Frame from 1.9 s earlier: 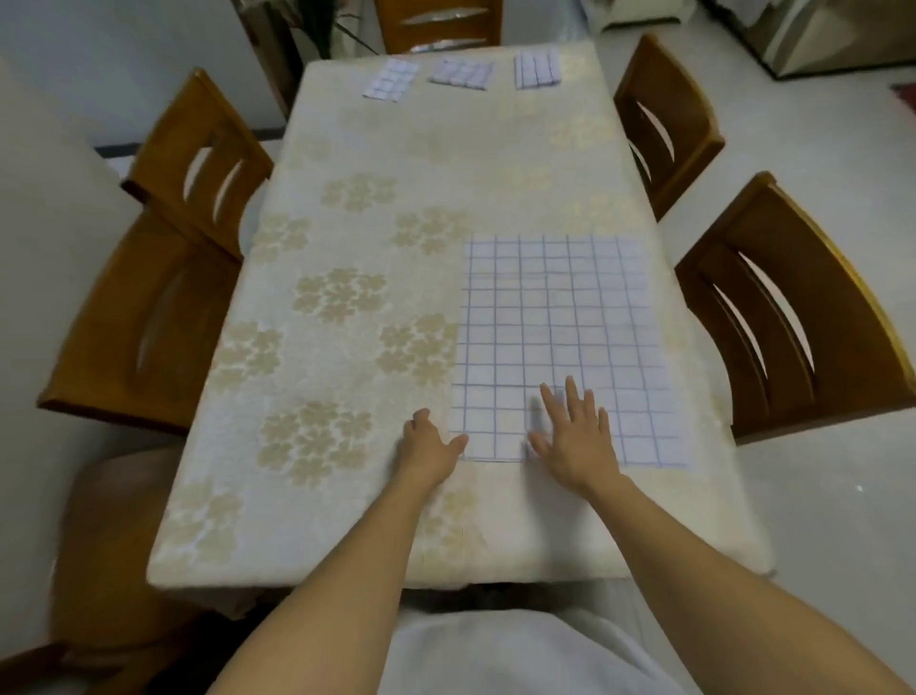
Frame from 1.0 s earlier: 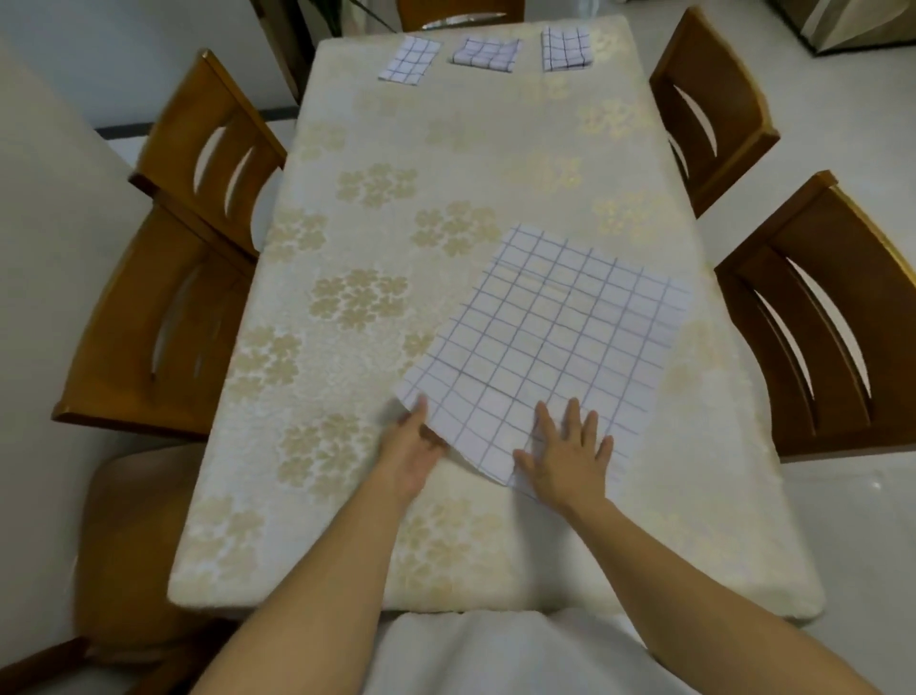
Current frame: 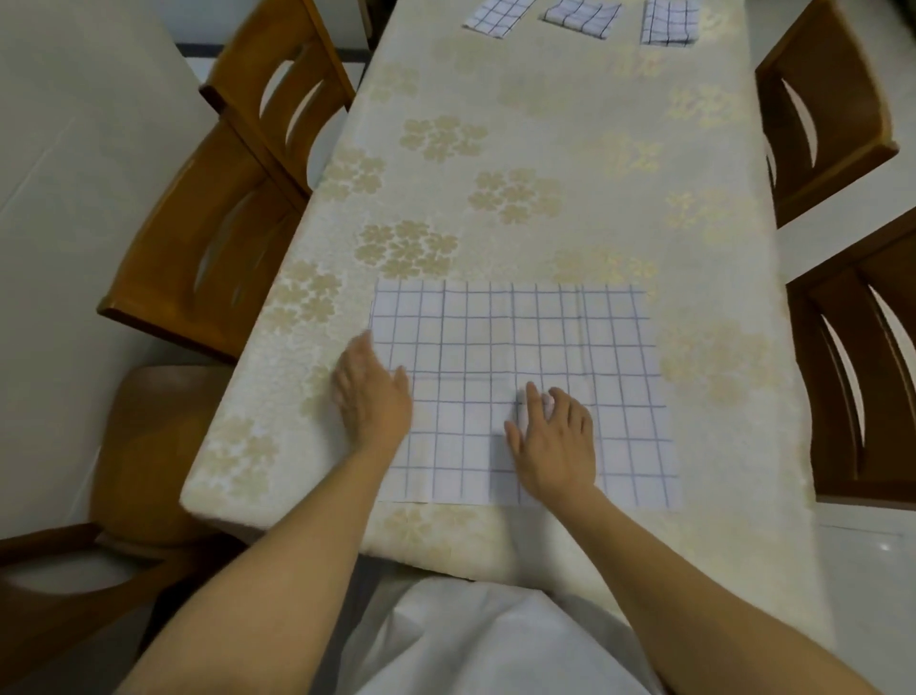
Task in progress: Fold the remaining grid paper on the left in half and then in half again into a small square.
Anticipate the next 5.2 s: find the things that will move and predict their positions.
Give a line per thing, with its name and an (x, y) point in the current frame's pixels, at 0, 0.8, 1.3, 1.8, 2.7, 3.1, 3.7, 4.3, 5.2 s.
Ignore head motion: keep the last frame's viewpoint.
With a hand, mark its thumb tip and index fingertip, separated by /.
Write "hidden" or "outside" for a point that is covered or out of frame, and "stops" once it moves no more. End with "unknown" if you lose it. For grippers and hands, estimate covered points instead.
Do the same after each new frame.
white grid-patterned sheet: (515, 387) (511, 392) (511, 392) (511, 392) (511, 392) (513, 392) (514, 390) (503, 394) (452, 390)
left hand: (398, 365)/(363, 332) (471, 326)/(459, 293) (475, 332)/(461, 289) (431, 412)/(412, 371) (514, 394)/(495, 350) (517, 396)/(495, 350) (505, 388)/(498, 348) (507, 390)/(497, 350) (389, 349)/(396, 354)
right hand: (510, 423)/(534, 389) (488, 331)/(503, 299) (531, 334)/(553, 298) (597, 430)/(614, 391) (628, 392)/(668, 384) (644, 373)/(659, 400) (658, 355)/(658, 396) (561, 336)/(564, 377) (393, 390)/(396, 364)

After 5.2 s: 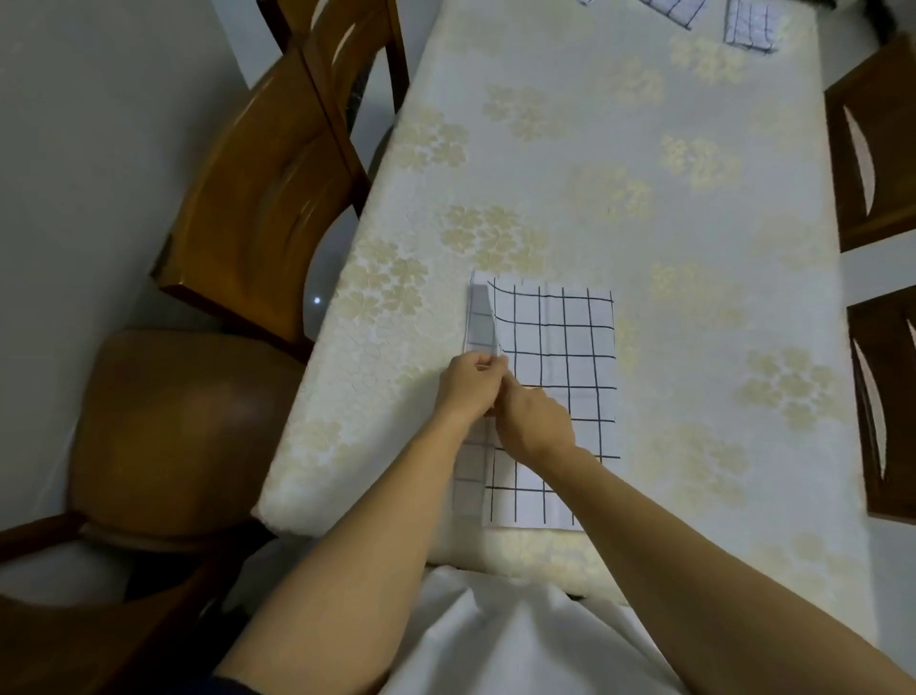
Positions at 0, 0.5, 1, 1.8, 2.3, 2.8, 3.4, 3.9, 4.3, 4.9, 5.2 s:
white grid-patterned sheet: (541, 398) (538, 396) (533, 392) (527, 391) (515, 395) (514, 395) (510, 393) (567, 392) (592, 354) (596, 356) (601, 353)
left hand: (502, 358)/(502, 362) (474, 349)/(470, 349) (462, 365)/(452, 337) (523, 354)/(536, 319) (570, 360)/(618, 337) (598, 339)/(612, 300) (592, 392)/(610, 374) (616, 317)/(607, 310) (566, 269)/(557, 267) (571, 299)/(558, 262) (605, 317)/(603, 278)
right hand: (505, 403)/(501, 372) (501, 425)/(516, 376) (476, 418)/(493, 365) (581, 382)/(597, 347) (577, 394)/(594, 364) (587, 503)/(610, 458) (592, 408)/(605, 415) (660, 369)/(687, 386) (692, 288)/(698, 286) (671, 309)/(688, 284) (631, 309)/(641, 276)

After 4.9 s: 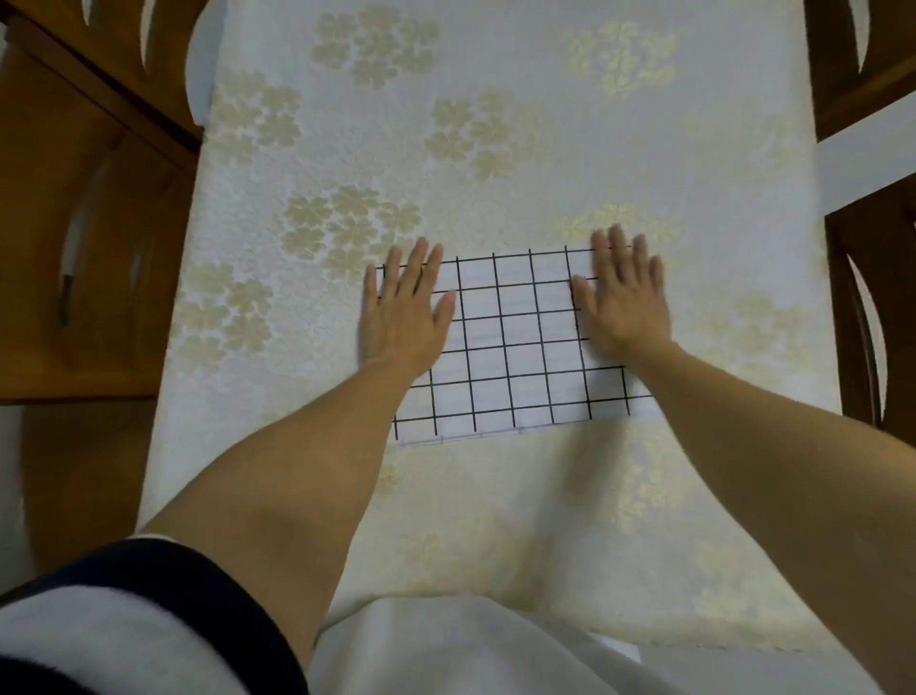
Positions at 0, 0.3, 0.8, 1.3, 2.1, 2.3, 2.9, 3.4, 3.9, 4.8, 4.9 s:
white grid-patterned sheet: (512, 341) (511, 341) (511, 341) (509, 342) (497, 340) (476, 348) (439, 348) stops
left hand: (448, 292)/(428, 247) (487, 310)/(477, 260) (496, 321)/(480, 272) (496, 311)/(480, 263) (504, 317)/(485, 266) (488, 300)/(475, 264) (384, 293)/(383, 322) (345, 309)/(340, 294) (432, 297)/(454, 252) (476, 293)/(486, 250) (488, 297)/(507, 263)
right hand: (578, 277)/(603, 237) (515, 295)/(529, 246) (619, 292)/(659, 280) (624, 299)/(653, 322) (590, 273)/(594, 284) (504, 283)/(508, 280) (428, 347)/(438, 301) (414, 386)/(422, 323) (436, 355)/(456, 308) (500, 419)/(520, 382) (512, 377)/(537, 358)

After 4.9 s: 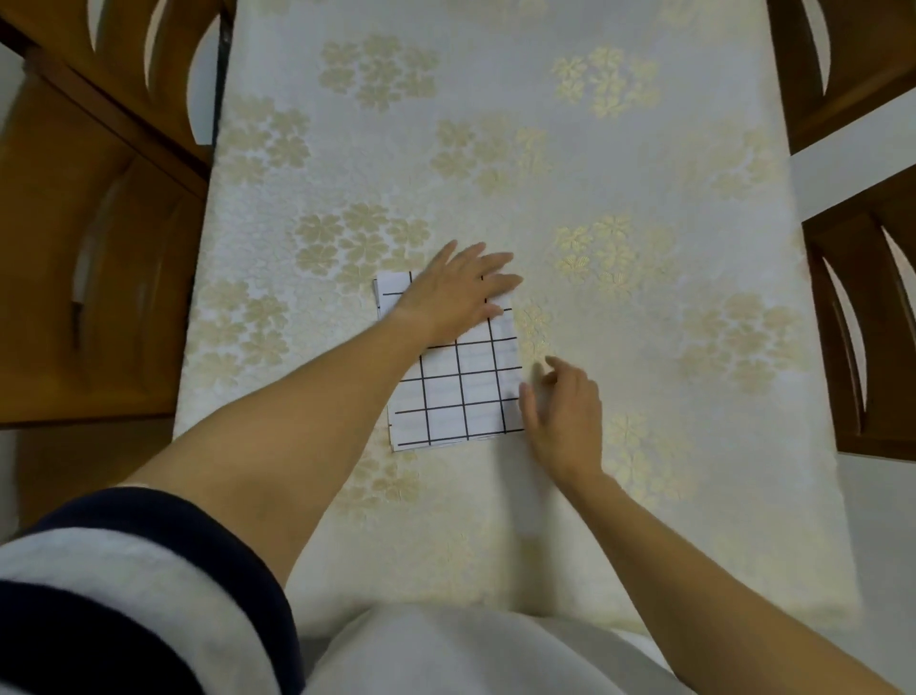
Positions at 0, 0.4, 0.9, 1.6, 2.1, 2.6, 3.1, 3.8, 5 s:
white grid-patterned sheet: (449, 355) (448, 366) (514, 352) (512, 351) (511, 350) (514, 351) (513, 353) (488, 345) (468, 349)
left hand: (498, 306)/(514, 273) (495, 313)/(501, 303) (483, 280)/(477, 286) (492, 331)/(489, 288) (484, 319)/(478, 269) (509, 338)/(498, 287) (504, 333)/(501, 285) (480, 319)/(477, 277) (469, 331)/(486, 294)
right hand: (525, 382)/(547, 362) (500, 356)/(515, 363) (575, 287)/(586, 281) (508, 341)/(526, 306) (556, 327)/(580, 287) (585, 340)/(625, 321) (578, 355)/(584, 379) (502, 336)/(514, 300) (471, 374)/(493, 328)

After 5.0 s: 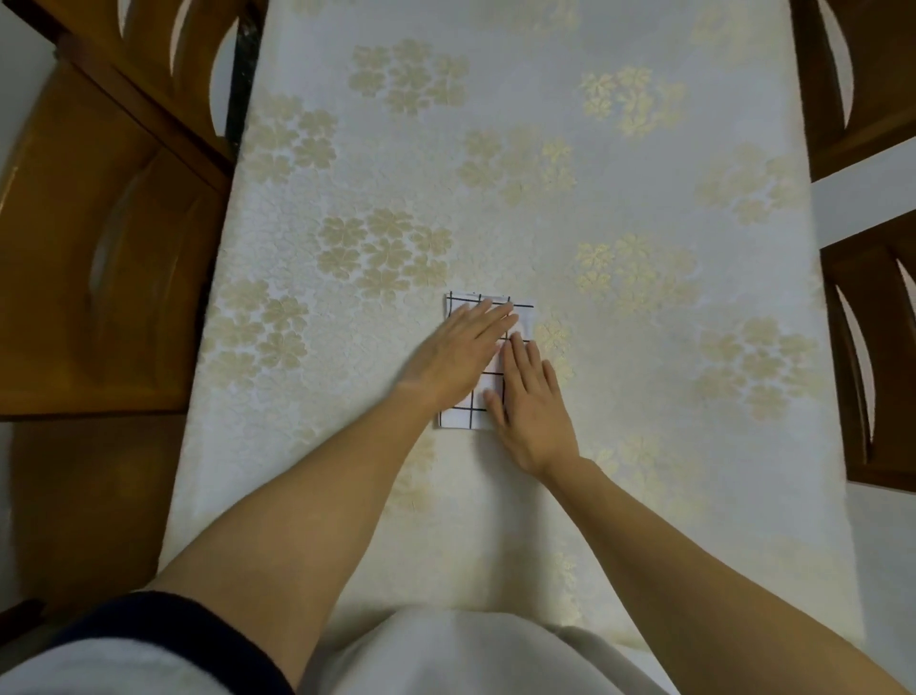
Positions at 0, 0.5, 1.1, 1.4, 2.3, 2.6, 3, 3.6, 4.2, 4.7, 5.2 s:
white grid-patterned sheet: (487, 361) (488, 363) (529, 368) (541, 363) (533, 361) (526, 362) (523, 360) (533, 365) (565, 369) (642, 554) outside
left hand: (488, 344)/(507, 307) (518, 336)/(537, 298) (521, 317)/(512, 318) (501, 321)/(491, 320) (497, 332)/(479, 283) (514, 352)/(511, 305) (507, 342)/(502, 292) (507, 351)/(491, 303) (533, 346)/(517, 351) (553, 516)/(561, 492) outside
right hand: (489, 387)/(513, 341) (530, 394)/(550, 377) (574, 346)/(580, 339) (592, 330)/(601, 316) (571, 343)/(598, 304) (546, 351)/(562, 310) (543, 338)/(559, 295) (575, 359)/(599, 325) (611, 366)/(616, 370) (801, 558)/(768, 562) outside

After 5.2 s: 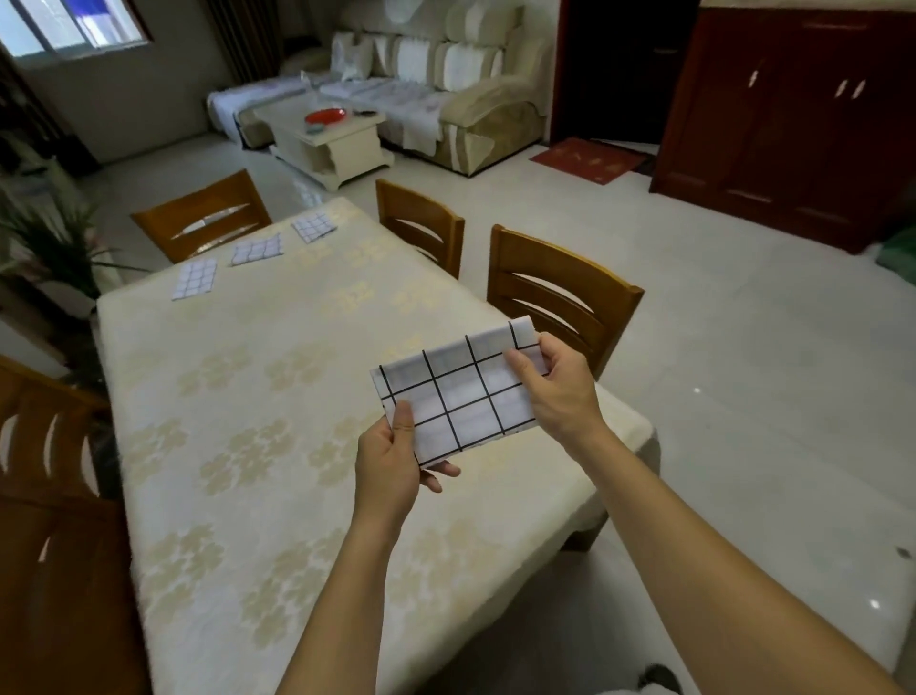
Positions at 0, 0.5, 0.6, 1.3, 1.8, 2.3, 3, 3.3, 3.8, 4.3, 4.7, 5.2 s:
white grid-patterned sheet: (462, 390) (746, 325) (786, 318) (838, 206) (752, 167) (729, 113) (628, 59) (583, 69) (527, 55) (440, 61) (388, 73) (318, 59)
left hand: (404, 401)/(435, 413) (691, 320)/(708, 339) (732, 306)/(744, 326) (810, 196)/(807, 211) (730, 157)/(729, 172) (717, 106)/(710, 119) (615, 57)/(616, 69) (570, 65)/(573, 74) (516, 45)/(518, 52) (427, 56)/(431, 59) (371, 70)/(378, 77) (304, 56)/(309, 59)
right hand: (507, 349)/(506, 347) (806, 299)/(800, 309) (845, 294)/(833, 309) (884, 191)/(871, 200) (782, 148)/(772, 159) (746, 97)/(738, 108) (642, 39)/(637, 50) (595, 50)/(593, 66) (531, 35)/(529, 61) (441, 42)/(446, 60) (388, 58)/(394, 67) (317, 47)/(318, 52)

